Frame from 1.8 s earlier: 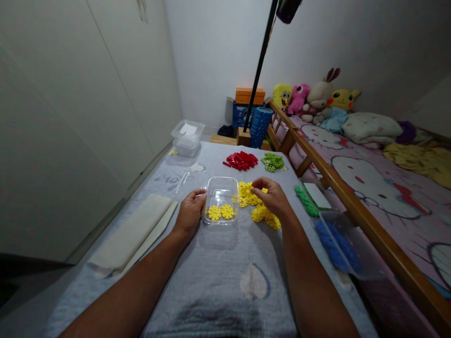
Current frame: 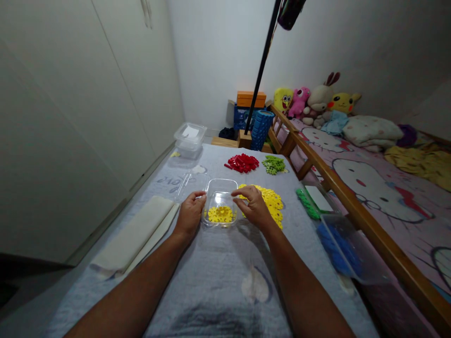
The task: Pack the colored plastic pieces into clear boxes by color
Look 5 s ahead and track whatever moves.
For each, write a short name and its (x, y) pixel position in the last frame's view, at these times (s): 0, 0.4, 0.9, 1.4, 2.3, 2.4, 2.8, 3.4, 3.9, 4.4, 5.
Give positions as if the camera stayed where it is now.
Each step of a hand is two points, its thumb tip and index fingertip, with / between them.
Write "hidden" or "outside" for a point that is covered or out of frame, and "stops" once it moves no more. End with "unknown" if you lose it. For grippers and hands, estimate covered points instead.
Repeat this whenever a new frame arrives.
yellow plastic snowflake piece: hidden (246, 213) (253, 203) (230, 206) (228, 205) (228, 205) (228, 205) hidden hidden hidden hidden
yellow plastic snowflake piece: hidden hidden hidden hidden (257, 219) (257, 219) (258, 220) (221, 204) (218, 199) (218, 199) hidden
yellow plastic snowflake piece: hidden hidden hidden hidden hidden hidden hidden hidden hidden (270, 204) (217, 199)
right hand: (237, 198)/(233, 197) (249, 210)/(248, 205) (250, 199)/(251, 201) (237, 198)/(235, 196) (258, 221)/(255, 216) (258, 223)/(255, 215) (257, 218)/(256, 217) (224, 196)/(219, 194) (270, 210)/(267, 204) (272, 212)/(268, 211) (223, 197)/(217, 198)

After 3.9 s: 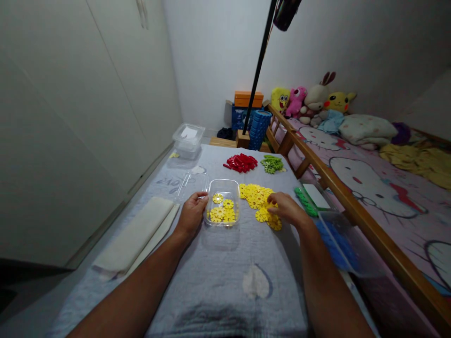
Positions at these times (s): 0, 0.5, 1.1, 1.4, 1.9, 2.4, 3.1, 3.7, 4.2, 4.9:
yellow plastic snowflake piece: hidden (269, 202) (217, 199) (218, 199) (218, 199) (218, 199) hidden hidden hidden hidden
yellow plastic snowflake piece: hidden hidden hidden hidden (257, 206) (255, 197) hidden hidden hidden hidden
yellow plastic snowflake piece: hidden hidden hidden hidden hidden hidden hidden hidden (252, 190) (229, 202)
right hand: (268, 209)/(266, 203) (271, 210)/(267, 210) (222, 197)/(217, 198) (245, 189)/(237, 186) (257, 204)/(258, 198) (256, 197)/(255, 198) (237, 193)/(235, 194) (259, 203)/(261, 197) (257, 193)/(255, 194) (241, 187)/(240, 189)

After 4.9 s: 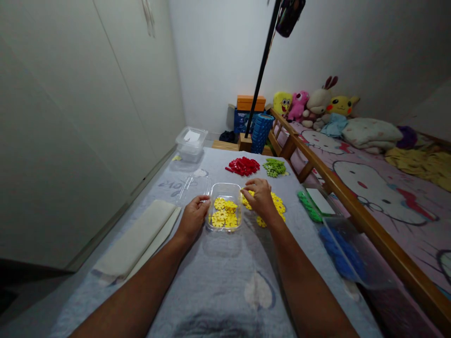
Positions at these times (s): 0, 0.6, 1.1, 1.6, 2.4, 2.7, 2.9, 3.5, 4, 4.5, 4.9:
yellow plastic snowflake piece: hidden (246, 199) (247, 188) hidden hidden hidden hidden hidden hidden hidden hidden
yellow plastic snowflake piece: hidden hidden hidden hidden (245, 191) (231, 193) (229, 205) hidden hidden hidden hidden
yellow plastic snowflake piece: hidden hidden hidden hidden hidden hidden hidden (250, 204) (246, 195) (221, 201) hidden
right hand: (243, 190)/(242, 193) (245, 202)/(246, 195) (250, 190)/(250, 192) (237, 193)/(238, 193) (248, 191)/(248, 193) (235, 194)/(234, 195) (232, 197)/(229, 197) (254, 209)/(253, 203) (252, 197)/(250, 198) (236, 193)/(232, 189) (247, 195)/(241, 190)

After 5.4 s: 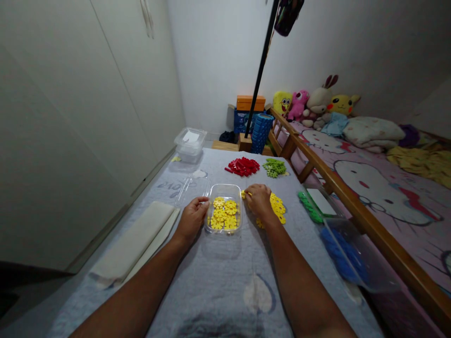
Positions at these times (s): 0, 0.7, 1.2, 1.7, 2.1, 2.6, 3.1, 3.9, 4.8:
yellow plastic snowflake piece: (244, 194) (233, 192) (231, 204) hidden hidden hidden hidden hidden hidden
yellow plastic snowflake piece: hidden hidden (244, 195) (244, 185) (229, 194) hidden hidden hidden hidden
yellow plastic snowflake piece: hidden hidden hidden hidden hidden hidden (249, 202) (229, 202) hidden
right hand: (246, 194)/(244, 195) (235, 193)/(234, 193) (246, 196)/(241, 192) (247, 186)/(243, 186) (233, 194)/(232, 195) (255, 193)/(253, 193) (255, 210)/(250, 205) (239, 204)/(234, 205) (255, 202)/(254, 202)

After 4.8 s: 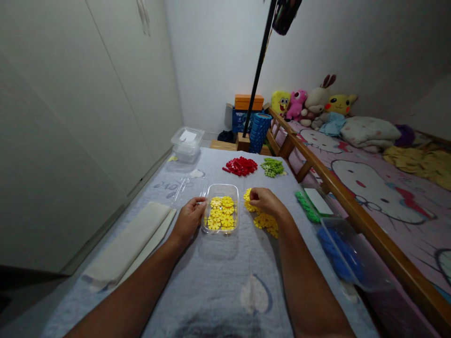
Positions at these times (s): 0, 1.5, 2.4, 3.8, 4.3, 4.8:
right hand: (253, 202)/(251, 202) (255, 205)/(252, 204) (247, 199)/(240, 195) (242, 205)/(242, 204) (257, 202)/(253, 200) (269, 224)/(267, 217)

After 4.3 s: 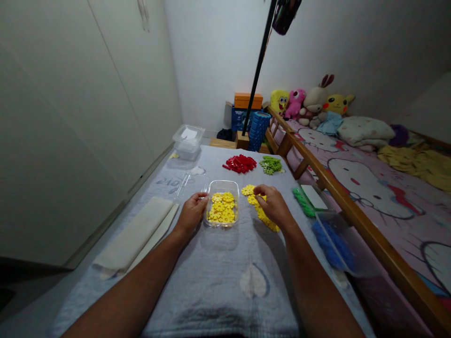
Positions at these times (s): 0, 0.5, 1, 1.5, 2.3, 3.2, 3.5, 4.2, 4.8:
yellow plastic snowflake piece: hidden (265, 217) (244, 202) hidden hidden hidden hidden hidden hidden
yellow plastic snowflake piece: hidden hidden hidden hidden hidden hidden (277, 212) (262, 203) hidden
right hand: (256, 197)/(252, 195) (267, 218)/(265, 212) (248, 200)/(245, 199) (256, 196)/(251, 193) (274, 225)/(273, 224) (250, 190)/(246, 187) (278, 211)/(276, 208) (265, 204)/(265, 206) (248, 196)/(245, 192)

